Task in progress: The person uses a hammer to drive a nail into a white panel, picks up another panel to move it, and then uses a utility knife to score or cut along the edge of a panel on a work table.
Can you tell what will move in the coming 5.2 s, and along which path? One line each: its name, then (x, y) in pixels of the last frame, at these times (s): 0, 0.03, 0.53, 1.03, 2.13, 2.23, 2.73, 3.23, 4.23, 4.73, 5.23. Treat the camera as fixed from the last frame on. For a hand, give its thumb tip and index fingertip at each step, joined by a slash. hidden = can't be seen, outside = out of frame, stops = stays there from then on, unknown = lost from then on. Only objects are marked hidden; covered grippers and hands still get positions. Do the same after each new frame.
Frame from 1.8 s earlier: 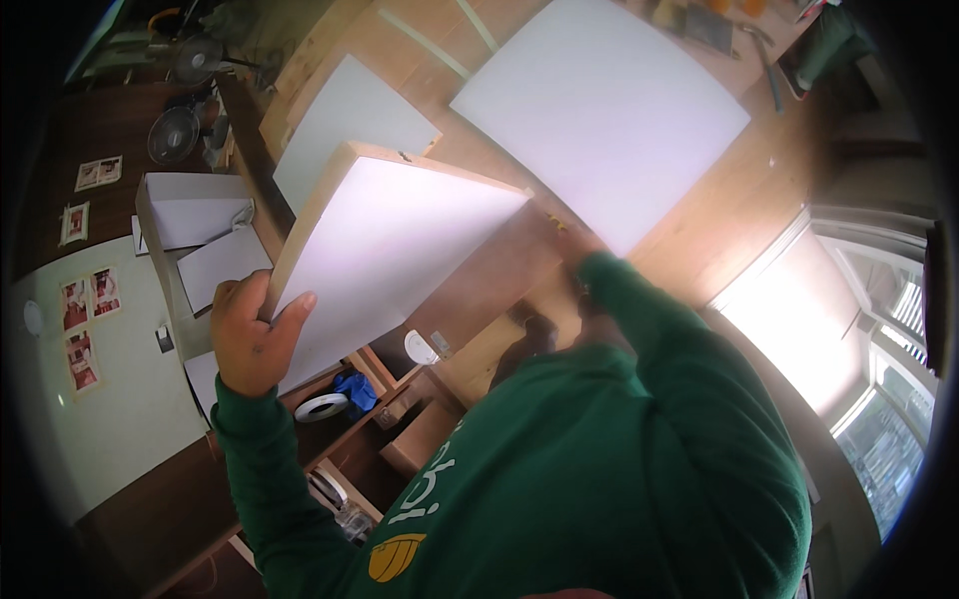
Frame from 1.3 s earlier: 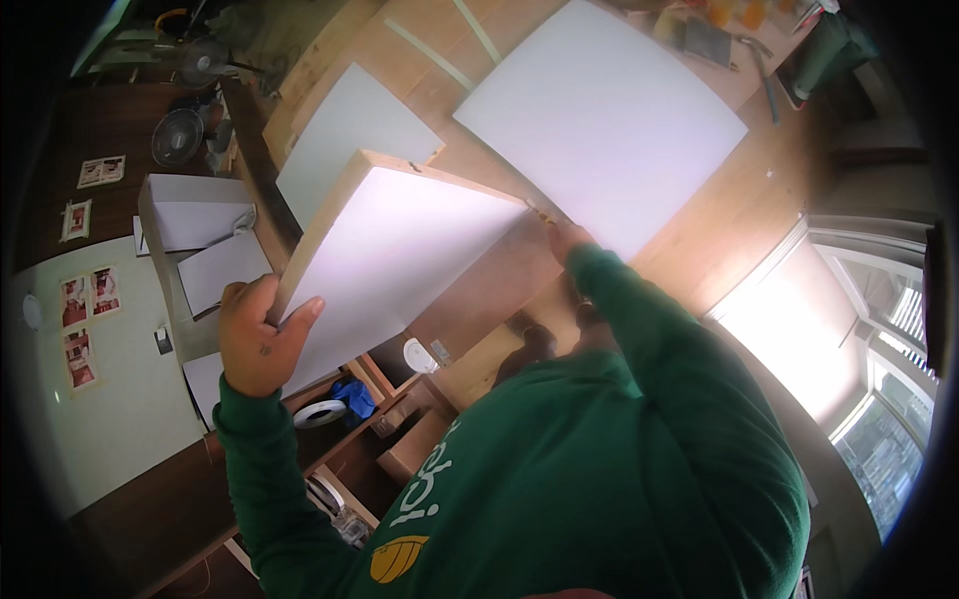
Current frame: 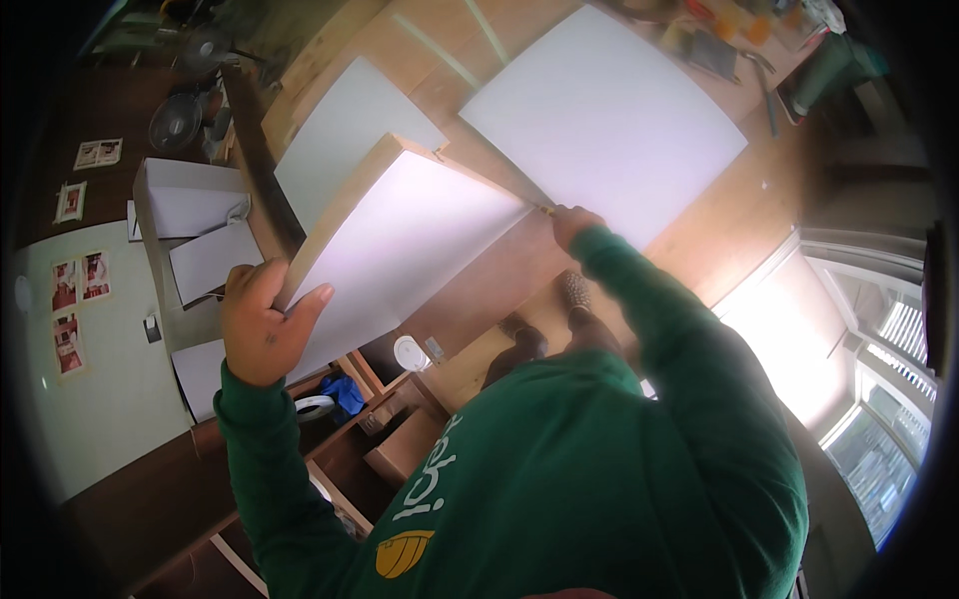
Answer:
white laminated panel: (393, 240) (392, 238) (388, 247) (379, 253) (354, 318) (351, 311) (279, 309) (296, 338) (350, 350) (355, 306) (360, 257)
yellow utility knife: (550, 211) (551, 211) (582, 233) (619, 176) (630, 188) stops
left hand: (319, 292)/(297, 284) (320, 292)/(298, 285) (324, 291)/(293, 294) (323, 294)/(298, 288) (321, 346)/(289, 334) (313, 335)/(280, 324) (200, 305)/(195, 323) (163, 311)/(179, 326) (234, 372)/(245, 387) (234, 338)/(247, 364) (228, 304)/(250, 352)
right hand: (558, 219)/(563, 219) (561, 221)/(567, 223) (582, 232)/(599, 231) (625, 201)/(636, 185) (626, 243)/(627, 228) (625, 245)/(626, 231) (598, 264)/(595, 251) (468, 352)/(444, 298) (486, 294)/(461, 279) (480, 252)/(462, 239) (482, 224)/(468, 210)

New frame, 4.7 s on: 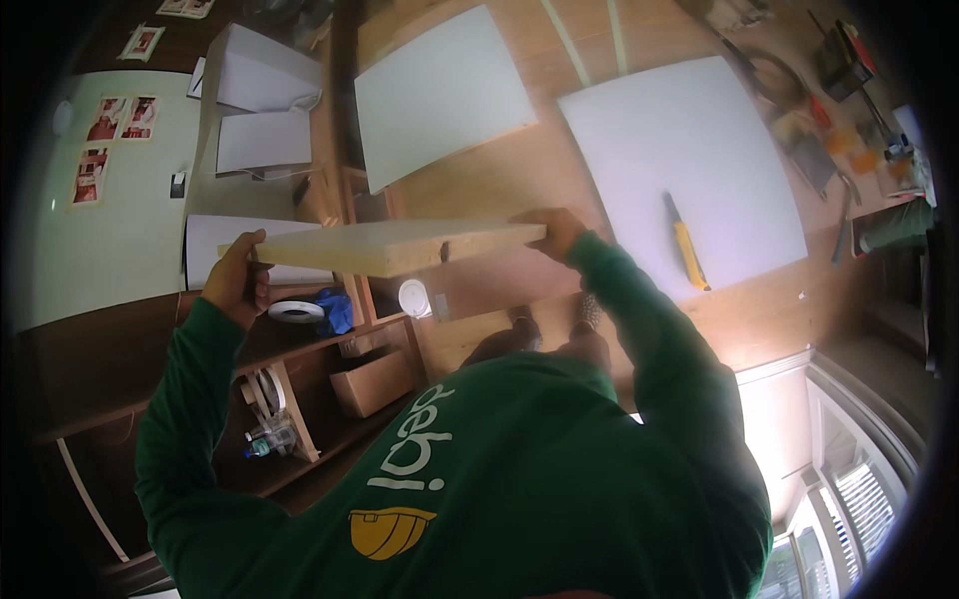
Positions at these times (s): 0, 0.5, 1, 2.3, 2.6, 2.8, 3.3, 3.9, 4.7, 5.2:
white laminated panel: (390, 243) (413, 199) (422, 198) (441, 177) (446, 168) (445, 165) (446, 161) (446, 167) stops
yellow utility knife: (686, 244) (686, 244) (686, 244) (594, 243) (581, 235) (578, 229) (577, 227) (580, 240) (581, 243) (577, 257)
left hand: (260, 230)/(263, 259) (267, 196)/(271, 249) (348, 224)/(324, 175) (387, 160)/(392, 117) (390, 152)/(397, 107) (392, 150)/(392, 109) (391, 145)/(388, 109) (388, 152)/(385, 112) (390, 156)/(391, 108) (400, 160)/(403, 118)
right hand: (526, 240)/(514, 220) (539, 214)/(531, 195) (544, 215)/(534, 192) (592, 252)/(598, 249) (579, 242)/(582, 248) (578, 238)/(579, 244) (567, 242)/(575, 244) (579, 245)/(580, 253) (575, 252)/(579, 256) (568, 261)/(573, 266)

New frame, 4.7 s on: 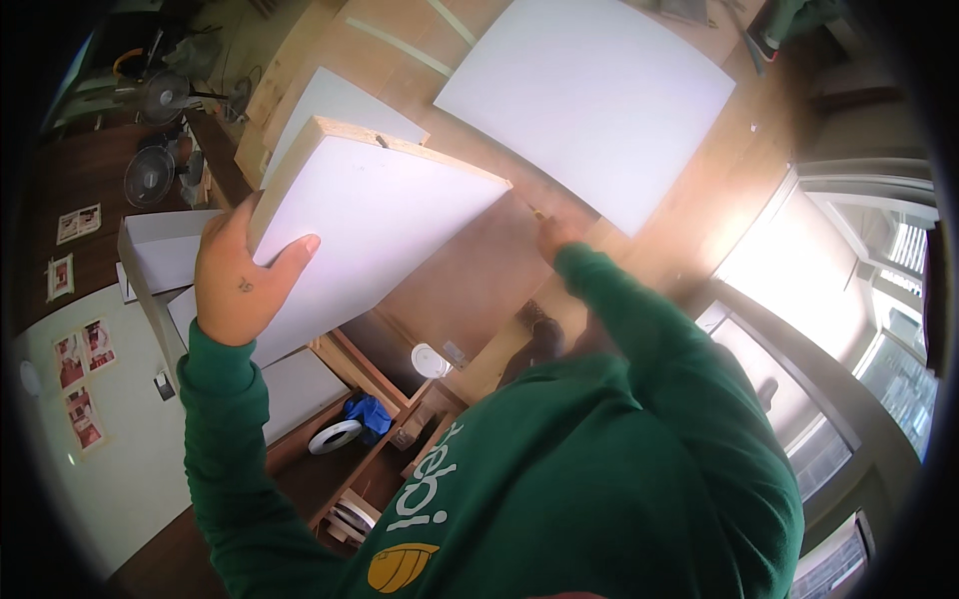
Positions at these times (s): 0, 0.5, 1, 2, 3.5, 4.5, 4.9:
white laminated panel: (360, 217) (363, 218) (343, 239) (354, 235) (336, 299) (289, 313) (283, 318)
yellow utility knife: (538, 214) (542, 228) (521, 205) (532, 213) (612, 255) hidden hidden
left hand: (301, 241)/(276, 197) (311, 238)/(291, 197) (311, 244)/(287, 211) (318, 242)/(292, 210) (321, 236)/(296, 218) (351, 252)/(335, 216) (338, 261)/(326, 229)
right hand: (539, 225)/(545, 227) (537, 237)/(545, 239) (528, 214)/(534, 213) (537, 220)/(541, 213) (623, 247)/(633, 241) (678, 321)/(684, 310) (658, 332)/(668, 327)

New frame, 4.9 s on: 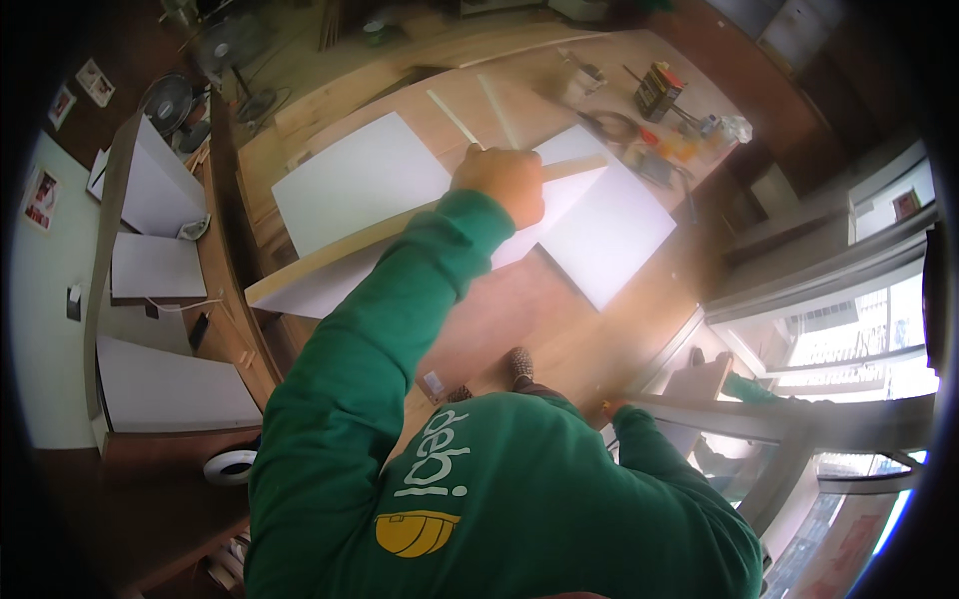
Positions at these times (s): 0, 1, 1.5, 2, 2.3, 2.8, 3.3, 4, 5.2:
white laminated panel: (405, 229) (474, 236) (503, 249) (534, 257) (487, 305) (485, 341) (381, 337) (337, 282) (477, 331)
left hand: (525, 195)/(517, 178) (527, 207)/(515, 175) (534, 238)/(530, 202) (557, 306)/(556, 261) (572, 310)/(544, 277) (464, 380)/(443, 366) (372, 429)/(330, 382) (178, 311)/(160, 270) (441, 250)/(419, 232)
right hand: (598, 406)/(605, 405) (612, 255)/(613, 244) (616, 242)/(616, 231) (597, 240)/(600, 236) (545, 244)/(524, 270) (535, 274)/(521, 287) (511, 238)/(523, 261) (495, 256)/(476, 268) (530, 413)/(521, 412)

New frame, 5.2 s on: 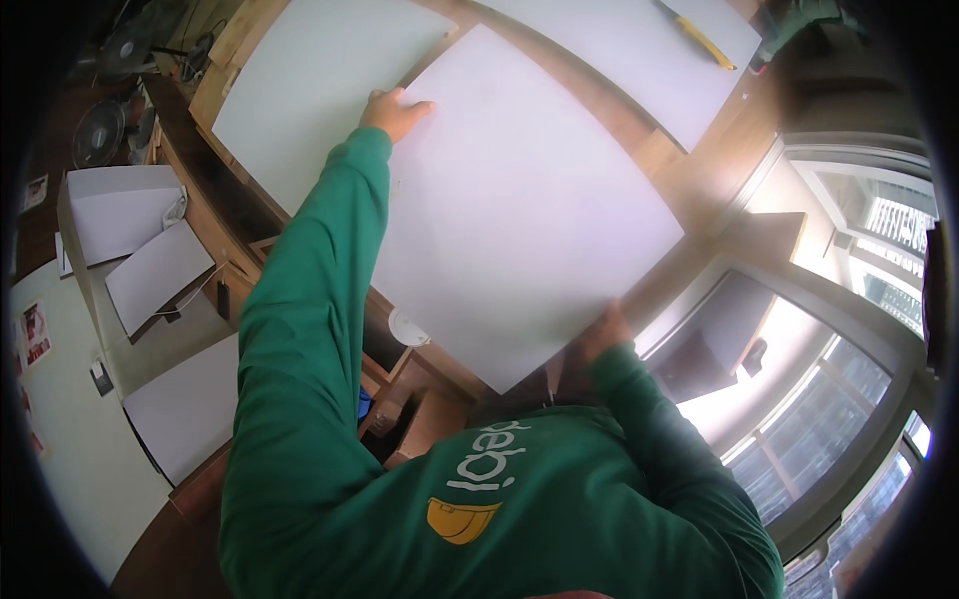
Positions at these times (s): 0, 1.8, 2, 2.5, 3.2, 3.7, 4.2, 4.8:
white laminated panel: (517, 202) (510, 219) (506, 222) (506, 203) (508, 192) stops
left hand: (431, 106)/(395, 92) (465, 339)/(465, 333) (491, 359)/(494, 356) (508, 370)/(506, 372) (471, 355)/(475, 365) (515, 337)/(499, 318) (565, 130)/(529, 112) (556, 110)/(519, 93)
right hand: (607, 302)/(595, 297) (663, 222)/(680, 210) (666, 219)/(685, 206) (675, 211)/(677, 193) (682, 276)/(682, 272) (689, 248)/(684, 235) (747, 228)/(739, 210) (775, 51)/(769, 41)

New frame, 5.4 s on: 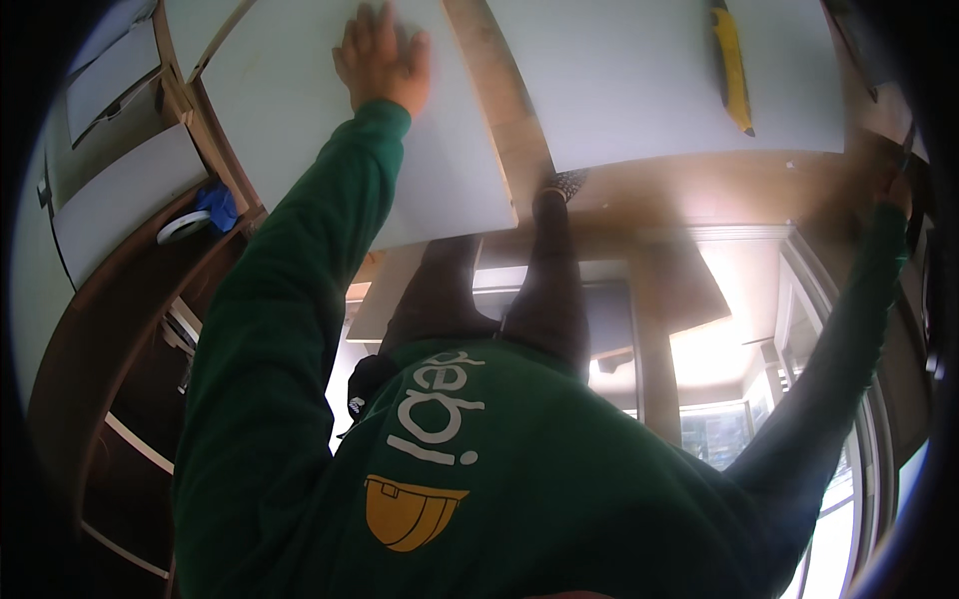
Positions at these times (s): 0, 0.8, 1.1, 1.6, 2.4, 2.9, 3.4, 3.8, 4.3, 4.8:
claw hammer with dark handle: hidden (504, 326) (466, 300) (458, 291) (473, 314) (496, 242) (477, 239) (492, 237) (451, 236) (385, 242)
left hand: (430, 35)/(391, 3) (408, 92)/(402, 39) (386, 104)/(384, 55) (384, 102)/(383, 55) unknown
right hand: (888, 161)/(886, 164) (519, 309)/(510, 304) (482, 288)/(470, 280) (476, 278)/(463, 271) (498, 293)/(486, 277) (522, 229)/(500, 218) (499, 229)/(480, 224) (516, 226)/(498, 218) (464, 233)/(459, 225) (385, 248)/(388, 248)

